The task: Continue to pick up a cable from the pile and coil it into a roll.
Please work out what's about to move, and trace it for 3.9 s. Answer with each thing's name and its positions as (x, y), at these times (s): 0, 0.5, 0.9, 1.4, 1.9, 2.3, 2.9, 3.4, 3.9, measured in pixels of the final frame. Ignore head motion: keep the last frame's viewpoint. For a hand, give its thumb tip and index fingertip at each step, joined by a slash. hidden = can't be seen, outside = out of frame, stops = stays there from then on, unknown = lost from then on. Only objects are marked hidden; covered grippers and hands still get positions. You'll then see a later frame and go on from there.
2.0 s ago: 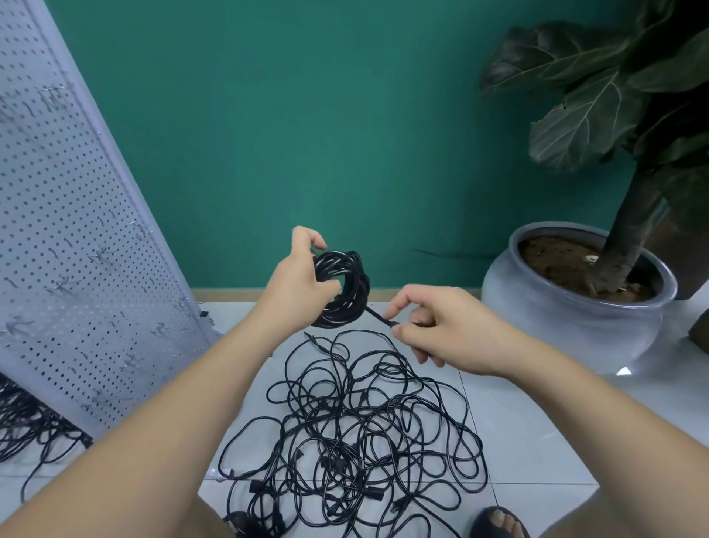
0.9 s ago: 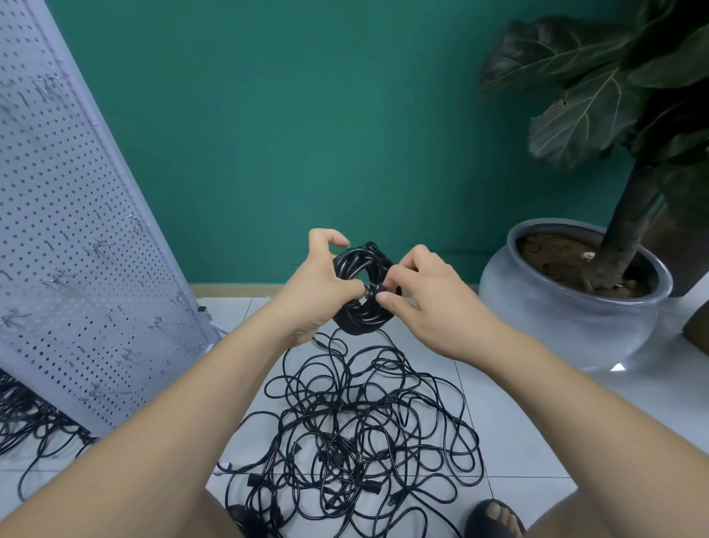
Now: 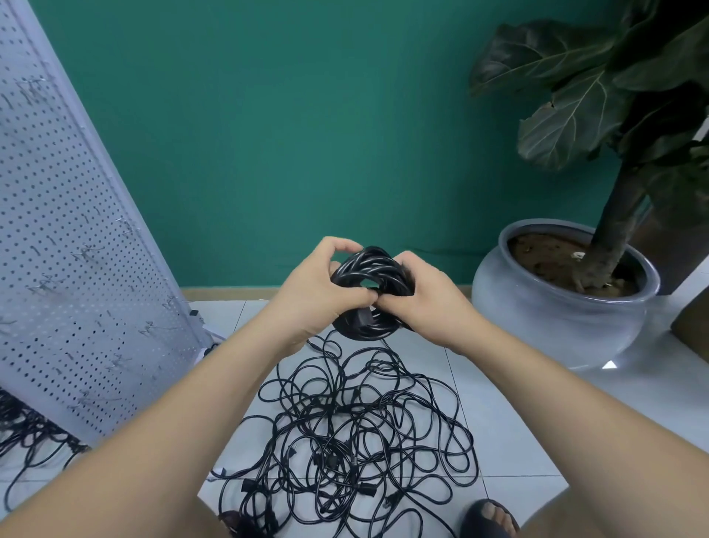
coiled black power cable: (371, 293) (374, 303) (375, 301) (365, 305) (365, 319) (360, 321) (351, 321) (353, 330) (354, 316)
left hand: (374, 298)/(363, 253) (369, 307)/(374, 277) (369, 304)/(369, 275) (348, 306)/(355, 288) (355, 315)/(360, 296) (353, 320)/(352, 299) (337, 319)/(336, 295) (338, 321)/(341, 314) (327, 309)/(336, 306)
right hand: (374, 297)/(387, 283) (383, 311)/(361, 288) (380, 296)/(378, 262) (390, 285)/(368, 293) (379, 304)/(369, 310) (398, 292)/(390, 295) (404, 281)/(382, 282) (385, 296)/(392, 292) (426, 273)/(433, 271)

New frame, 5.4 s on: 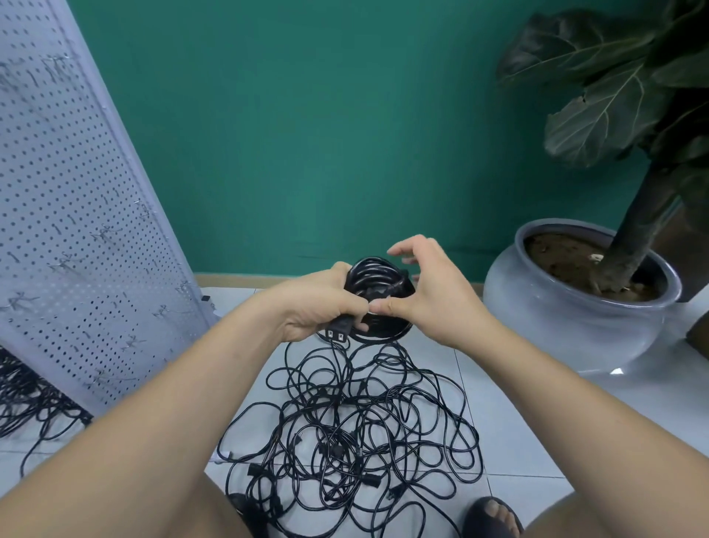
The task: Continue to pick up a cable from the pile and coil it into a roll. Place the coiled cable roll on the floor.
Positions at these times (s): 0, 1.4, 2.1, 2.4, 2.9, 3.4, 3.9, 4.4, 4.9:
coiled black power cable: (374, 300) (203, 367) (196, 409) stops
long black power cable: hidden hidden hidden hidden hidden (314, 393) (333, 392) (343, 377) (357, 311)
left hand: (358, 320)/(368, 289) (211, 366)/(202, 358) (192, 409)/(191, 398) (197, 404)/(204, 397) (265, 382)/(268, 375) (303, 395)/(304, 389) (317, 393)/(318, 390) (331, 383)/(335, 377) (357, 333)/(360, 339)
right hand: (369, 307)/(390, 258) (208, 359)/(226, 351) (208, 412)/(210, 406) (203, 410)/(217, 406) (298, 377)/(296, 382) (326, 390)/(316, 375) (370, 386)/(360, 372) (373, 371)/(361, 368) (368, 293)/(368, 292)

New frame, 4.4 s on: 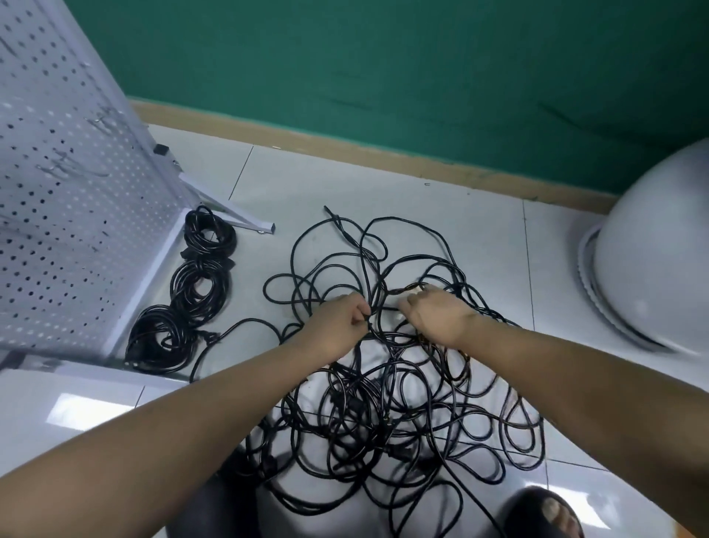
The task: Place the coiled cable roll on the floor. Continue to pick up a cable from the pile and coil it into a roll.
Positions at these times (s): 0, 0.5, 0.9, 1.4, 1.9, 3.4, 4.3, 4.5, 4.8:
long black power cable: (379, 313) (458, 236) (623, 177) hidden hidden hidden hidden hidden hidden
left hand: (362, 322)/(368, 313) (436, 273)/(440, 283) (530, 216)/(525, 256) unknown
right hand: (425, 310)/(406, 301) (517, 208)/(515, 204) outside unknown

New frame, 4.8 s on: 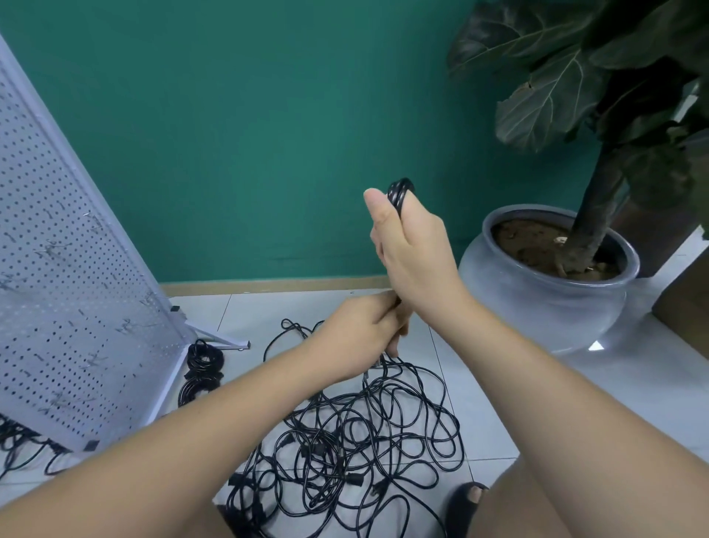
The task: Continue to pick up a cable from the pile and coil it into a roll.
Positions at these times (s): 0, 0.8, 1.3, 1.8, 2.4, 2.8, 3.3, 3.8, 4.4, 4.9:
long black power cable: (400, 205) (347, 309) (378, 241) (405, 210) (349, 288) (354, 274) (401, 199) (361, 286) (343, 281) (377, 221)
left hand: (403, 304)/(399, 332) (315, 231)/(298, 273) (360, 280)/(366, 306) (396, 293)/(374, 320) (354, 257)/(314, 264) (336, 241)/(347, 277) (410, 304)/(402, 332) (353, 261)/(329, 279) (334, 238)/(323, 280) (383, 283)/(388, 317)
right hand: (372, 195)/(399, 233) (317, 262)/(342, 316) (365, 189)/(364, 234) (377, 206)/(406, 236) (332, 236)/(339, 295) (341, 223)/(345, 283) (383, 183)/(392, 236) (339, 232)/(362, 286) (320, 237)/(326, 291) (371, 195)/(370, 245)

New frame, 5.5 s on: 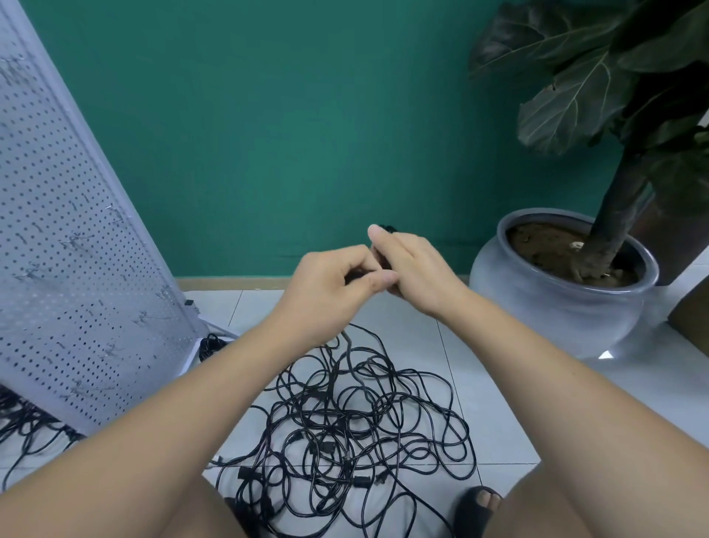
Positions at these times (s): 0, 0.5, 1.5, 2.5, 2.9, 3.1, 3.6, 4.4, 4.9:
long black power cable: (383, 253) (351, 312) (428, 202) (365, 283) (418, 208) (435, 192) (402, 228) (360, 297) (413, 214)
left hand: (388, 277)/(375, 289) (325, 206)/(324, 263) (415, 300)/(400, 329) (332, 219)/(333, 271) (387, 273)/(394, 319) (405, 287)/(413, 328) (386, 288)/(369, 316) (330, 220)/(329, 267) (371, 277)/(381, 318)
right hand: (374, 230)/(390, 276) (319, 274)/(339, 320) (401, 191)/(428, 229) (336, 280)/(376, 292) (387, 203)/(417, 241) (397, 182)/(425, 228) (368, 224)/(409, 255) (332, 305)/(367, 299) (399, 187)/(432, 210)

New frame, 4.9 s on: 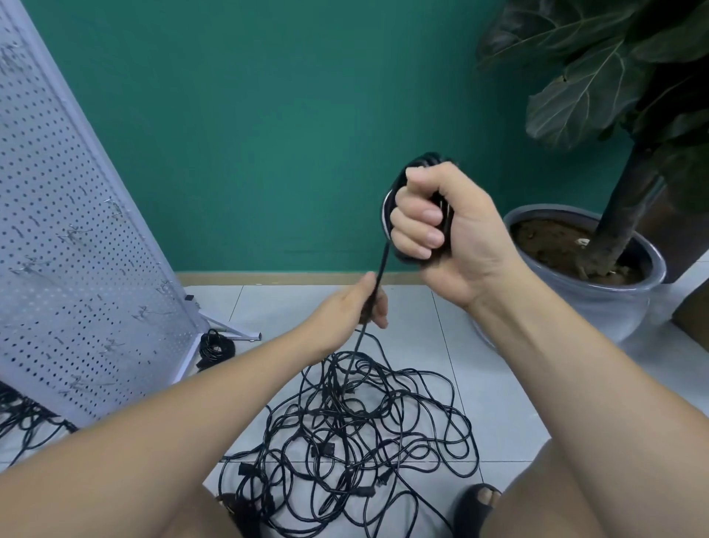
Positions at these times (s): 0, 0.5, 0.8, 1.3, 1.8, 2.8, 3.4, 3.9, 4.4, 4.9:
long black power cable: (420, 209) (422, 195) (378, 260) (345, 318) (353, 277) (390, 258) (338, 299) (404, 210) (401, 226) (361, 326)
left hand: (375, 273)/(385, 315) (400, 292)/(391, 318) (368, 269)/(344, 290) (330, 228)/(309, 269) (343, 225)/(325, 269) (383, 268)/(357, 289) (337, 212)/(333, 270) (396, 273)/(394, 325) (388, 273)/(366, 309) (337, 218)/(334, 273)
right hand: (406, 180)/(441, 204) (378, 194)/(421, 225) (356, 237)/(382, 289) (312, 277)/(331, 326) (332, 274)/(348, 298) (371, 225)/(389, 287) (309, 306)/(343, 321) (377, 203)/(390, 246) (370, 222)/(405, 257) (309, 303)/(341, 331)

